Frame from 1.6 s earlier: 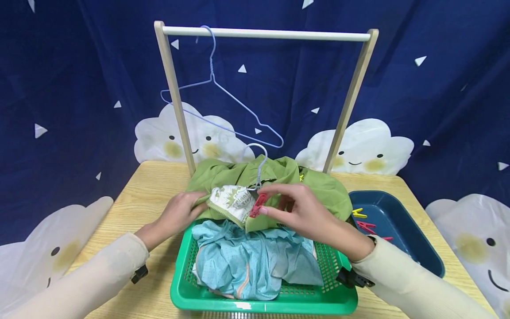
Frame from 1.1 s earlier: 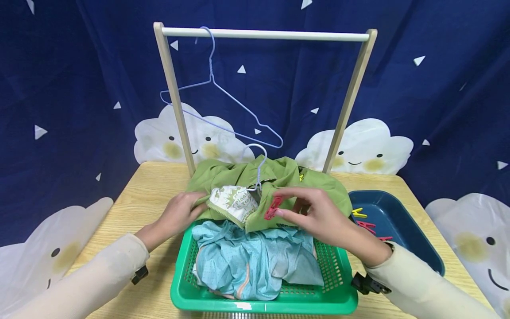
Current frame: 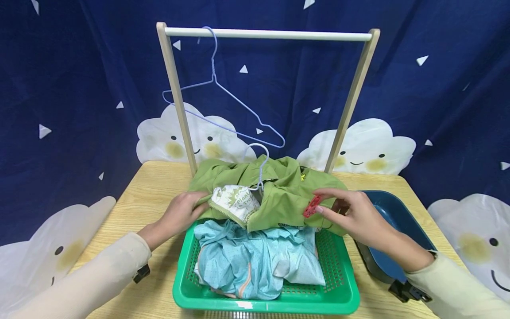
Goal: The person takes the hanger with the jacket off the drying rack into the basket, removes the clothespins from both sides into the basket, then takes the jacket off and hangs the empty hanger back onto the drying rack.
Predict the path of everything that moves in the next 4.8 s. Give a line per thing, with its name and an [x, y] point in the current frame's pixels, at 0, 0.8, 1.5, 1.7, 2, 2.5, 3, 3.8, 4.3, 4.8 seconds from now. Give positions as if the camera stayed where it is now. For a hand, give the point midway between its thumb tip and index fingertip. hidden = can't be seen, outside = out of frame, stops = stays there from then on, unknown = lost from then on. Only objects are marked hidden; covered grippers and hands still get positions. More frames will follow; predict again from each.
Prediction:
red clothespin: [312, 206] [335, 206] [358, 211] [364, 212] [373, 216] [379, 227] [380, 238] [384, 246] [383, 251] [383, 251]
right hand: [317, 201] [341, 198] [362, 205] [368, 208] [376, 211] [383, 222] [382, 235] [390, 245] [394, 252] [393, 254]

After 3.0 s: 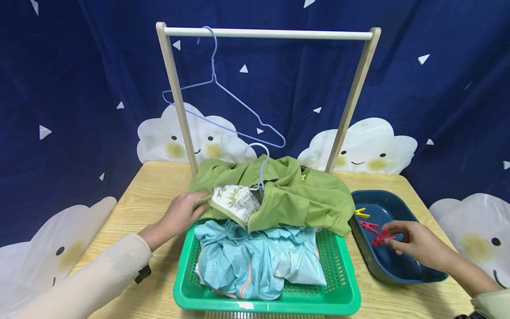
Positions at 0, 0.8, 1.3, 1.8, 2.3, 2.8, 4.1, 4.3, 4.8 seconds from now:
red clothespin: [382, 238] [385, 246] [385, 251] stops
white wire hanger: [261, 184] [261, 184] [261, 184] [261, 184] [261, 184] [267, 175] [267, 149] [263, 148] [258, 145]
green jacket: [274, 194] [274, 194] [274, 194] [274, 194] [274, 194] [274, 192] [270, 177] [270, 176] [279, 179]
left hand: [214, 202] [215, 202] [215, 201] [215, 200] [212, 199] [213, 195] [212, 169] [208, 168] [203, 170]
right hand: [383, 235] [391, 245] [396, 252] [395, 254] [390, 237] [352, 209] [320, 155] [332, 156] [352, 156]

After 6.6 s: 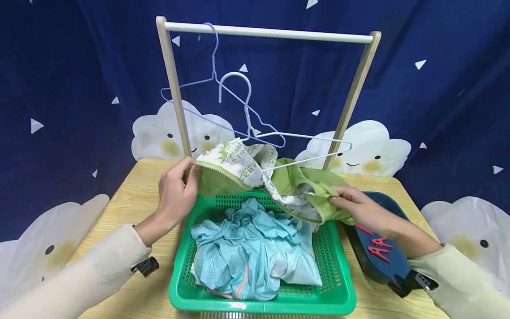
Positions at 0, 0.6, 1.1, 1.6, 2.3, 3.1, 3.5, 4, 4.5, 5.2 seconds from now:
white wire hanger: [251, 141] [271, 160] [275, 168] [273, 173] [280, 184] [278, 182] [278, 181] [284, 181] [294, 179] [298, 178]
green jacket: [276, 180] [282, 195] [283, 198] [280, 197] [278, 199] [274, 198] stops
left hand: [201, 169] [212, 178] [212, 182] [212, 184] [213, 182] [232, 175] [223, 177] [214, 180] [206, 183] [203, 186]
right hand: [324, 198] [280, 245] [282, 249] [289, 220] [312, 200] [313, 201] [314, 201] [322, 199] [333, 200] [337, 200]

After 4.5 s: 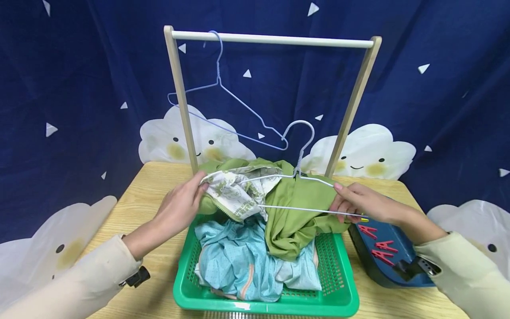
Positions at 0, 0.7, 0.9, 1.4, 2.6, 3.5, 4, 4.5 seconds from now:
white wire hanger: [296, 181] [301, 180] [318, 178] [330, 165] [316, 170] [326, 164] [329, 159] [329, 149]
green jacket: [275, 199] [274, 201] [273, 200] [274, 201] [270, 208] stops
left hand: [211, 184] [207, 187] [200, 183] [208, 187] [261, 253] [261, 259] [258, 251] [254, 246]
right hand: [335, 202] [339, 202] [352, 200] [361, 191] [350, 193] [357, 188] [358, 184] [358, 174]

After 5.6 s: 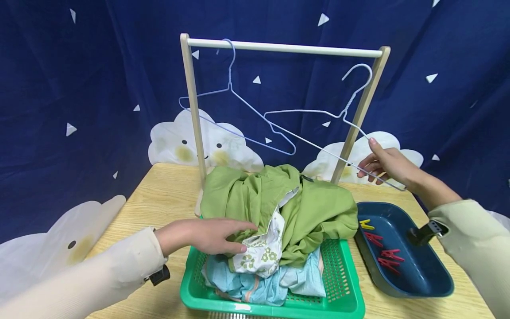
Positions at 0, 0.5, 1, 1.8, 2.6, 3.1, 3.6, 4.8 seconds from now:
white wire hanger: [337, 129] [336, 113] [330, 98] [321, 109] stops
left hand: [255, 237] [254, 238] [254, 240] [253, 241] [252, 238] [252, 220] [238, 191] [222, 178]
right hand: [366, 154] [364, 138] [357, 125] [346, 132] [368, 128] [368, 151] [353, 178] [332, 192]

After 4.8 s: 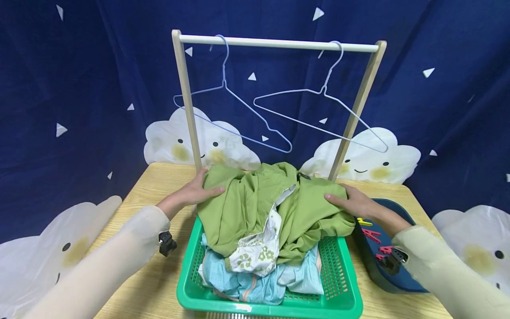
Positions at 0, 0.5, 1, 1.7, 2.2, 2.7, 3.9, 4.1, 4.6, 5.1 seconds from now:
left hand: [218, 177] [222, 183] [219, 172] [230, 166] [253, 214] [259, 239] [252, 175] [255, 181] [251, 181] [251, 182]
right hand: [330, 190] [329, 196] [329, 186] [320, 182] [296, 229] [285, 244] [329, 184] [322, 182] [319, 183] [325, 164]

